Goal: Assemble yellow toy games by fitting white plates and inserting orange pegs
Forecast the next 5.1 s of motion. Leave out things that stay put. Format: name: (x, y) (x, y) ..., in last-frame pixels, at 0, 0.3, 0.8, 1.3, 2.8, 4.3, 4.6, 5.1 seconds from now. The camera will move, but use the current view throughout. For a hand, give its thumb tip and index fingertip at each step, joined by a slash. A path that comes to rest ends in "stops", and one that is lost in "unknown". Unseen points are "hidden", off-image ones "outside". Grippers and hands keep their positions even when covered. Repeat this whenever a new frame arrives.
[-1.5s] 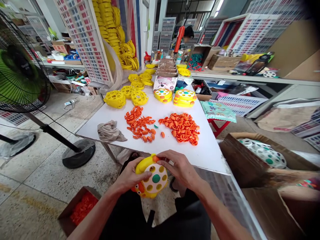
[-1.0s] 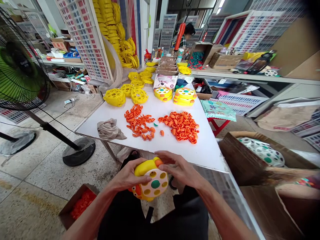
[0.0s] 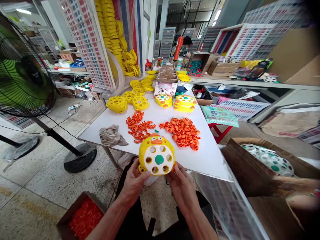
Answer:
yellow duck toy with white plate: (157, 156) (155, 160) (154, 177) (153, 183) (155, 183) (156, 195) (157, 201) (152, 197)
orange plastic wing piece: (161, 179) (161, 181) (144, 195) (140, 199) (139, 198) (137, 203) (138, 208) (133, 208)
orange plastic foot piece: hidden hidden hidden hidden (161, 139) (157, 173) (158, 174) (152, 146)
left hand: (151, 172)/(147, 156) (148, 162)/(145, 152) (145, 166)/(145, 160) (146, 172)/(147, 168) (151, 171)/(152, 166) (154, 176)/(156, 174) (159, 191)/(159, 179) (154, 188)/(152, 179)
right hand: (175, 165)/(173, 161) (162, 182)/(161, 175) (179, 139)/(176, 137) (167, 128)/(165, 128) (163, 146)/(161, 141) (155, 177)/(152, 170) (157, 181)/(151, 174) (154, 148)/(153, 146)

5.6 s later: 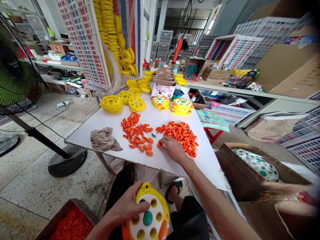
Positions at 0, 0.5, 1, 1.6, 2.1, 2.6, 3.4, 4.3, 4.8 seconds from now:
yellow duck toy with white plate: (149, 216) (150, 216) (149, 216) (149, 216) (149, 203) (152, 202) (153, 204) (152, 203) (148, 210)
orange plastic foot piece: (159, 145) (162, 148) (157, 150) (154, 151) stops
left hand: (151, 207)/(149, 194) (152, 206)/(150, 191) (151, 205)/(149, 193) (150, 208)/(150, 194) (148, 204)/(148, 192) (150, 206)/(150, 193) (151, 209)/(152, 196) (149, 211)/(150, 197) (151, 200)/(149, 186)
right hand: (161, 145)/(158, 144) (161, 150)/(161, 148) (159, 152)/(156, 150) (172, 141)/(168, 138) (159, 131)/(156, 128) (160, 131)/(157, 129) (162, 132)/(161, 129) (158, 129)/(157, 129) (164, 139)/(160, 137)

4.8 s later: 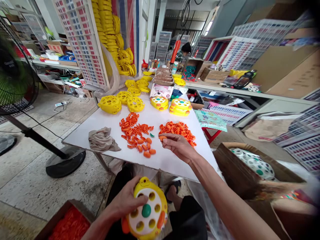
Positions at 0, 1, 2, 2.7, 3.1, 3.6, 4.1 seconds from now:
yellow duck toy with white plate: (146, 209) (152, 224) (159, 239) outside (156, 210) (157, 178) (170, 170)
orange plastic wing piece: (126, 225) (127, 235) outside outside (131, 229) (150, 204) (164, 191)
orange plastic foot piece: (162, 138) (156, 195) (160, 200) (161, 204) (145, 174) (136, 159) (142, 154)
left hand: (149, 199)/(148, 185) (158, 207)/(156, 205) (162, 226)/(163, 208) (164, 209)/(158, 219) (146, 175)/(147, 177) (136, 163)/(138, 158) (147, 161)/(143, 152)
right hand: (162, 139)/(158, 136) (157, 199)/(152, 186) (164, 204)/(155, 196) (162, 212)/(161, 201) (172, 195)/(164, 180) (169, 193)/(169, 173) (179, 185)/(185, 163)

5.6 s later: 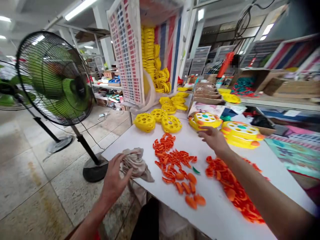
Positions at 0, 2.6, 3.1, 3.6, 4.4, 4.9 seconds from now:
beige cloth rag: (134, 164) (177, 194) outside outside hidden outside
yellow perforated duck shell: (171, 123) (145, 189) (151, 220) (144, 209) outside outside
left hand: (131, 170)/(127, 158) (159, 214)/(151, 184) outside/(164, 213) outside/(156, 211) outside/(174, 221) outside/(164, 225)

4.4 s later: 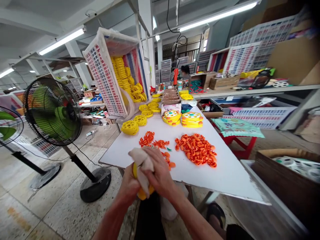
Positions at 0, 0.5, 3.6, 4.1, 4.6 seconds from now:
beige cloth rag: (142, 166) (162, 158) hidden (148, 136) (136, 156)
yellow perforated duck shell: (142, 180) (144, 172) (120, 154) stops
yellow perforated duck shell: (130, 126) (130, 126) (130, 125) (133, 147) (136, 152)
left hand: (151, 176)/(146, 162) (146, 172)/(142, 164) (126, 121)/(124, 121) (139, 148)/(134, 143) (141, 164)/(139, 161)
right hand: (142, 171)/(137, 157) (161, 156)/(154, 152) unknown

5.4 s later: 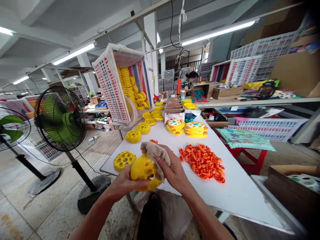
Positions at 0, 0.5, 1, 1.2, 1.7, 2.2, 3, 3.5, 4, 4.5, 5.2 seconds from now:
beige cloth rag: (156, 155) (163, 166) (152, 173) (146, 187) (164, 166) (156, 173) (163, 165) (167, 168) (174, 168) (153, 194) (169, 203)
yellow perforated duck shell: (145, 172) (144, 182) (134, 168) (135, 157) (138, 163) (132, 164) (143, 174) (146, 167) (149, 162) (148, 159) (139, 159)
left hand: (150, 182)/(149, 169) (151, 190)/(149, 179) (143, 175)/(131, 163) (137, 166)/(127, 157) (136, 169)/(132, 155) (128, 167)/(124, 155) (149, 181)/(143, 167) unknown
right hand: (155, 158)/(150, 150) (161, 165)/(155, 159) (154, 180)/(158, 165) (146, 191)/(147, 177) (158, 176)/(156, 163) (157, 178)/(154, 163) (158, 172)/(159, 159) (163, 172)/(161, 160) (168, 174)/(174, 160) (157, 194)/(156, 181) (170, 209)/(169, 193)

